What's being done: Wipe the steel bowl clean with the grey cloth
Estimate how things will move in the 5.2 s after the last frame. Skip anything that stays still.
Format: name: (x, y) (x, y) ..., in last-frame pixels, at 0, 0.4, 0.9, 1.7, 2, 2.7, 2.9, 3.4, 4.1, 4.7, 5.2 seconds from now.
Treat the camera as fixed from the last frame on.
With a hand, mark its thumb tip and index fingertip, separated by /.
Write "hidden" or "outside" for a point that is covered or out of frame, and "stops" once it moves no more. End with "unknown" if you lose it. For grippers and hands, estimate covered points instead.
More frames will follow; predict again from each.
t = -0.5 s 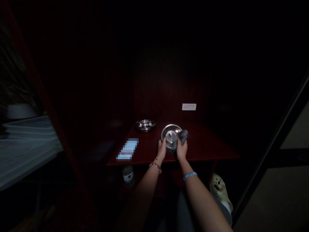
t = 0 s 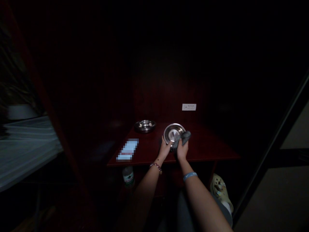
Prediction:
left hand: (173, 140)/(167, 134) (170, 139)/(167, 134) (165, 139)/(165, 137) (172, 140)/(168, 135) (173, 140)/(169, 134) (165, 140)/(165, 139) (165, 140)/(166, 139) (167, 139)/(167, 135) (170, 139)/(168, 135) (167, 139)/(167, 138) (167, 139)/(167, 139)

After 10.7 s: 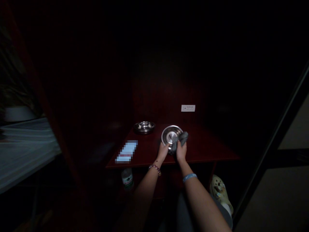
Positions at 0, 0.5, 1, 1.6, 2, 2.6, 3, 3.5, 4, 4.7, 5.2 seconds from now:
left hand: (172, 142)/(169, 137) (167, 142)/(167, 139) (171, 140)/(169, 137) (173, 142)/(169, 135) (170, 142)/(167, 137) (166, 141)/(166, 138) (169, 140)/(167, 136) (170, 141)/(165, 135) stops

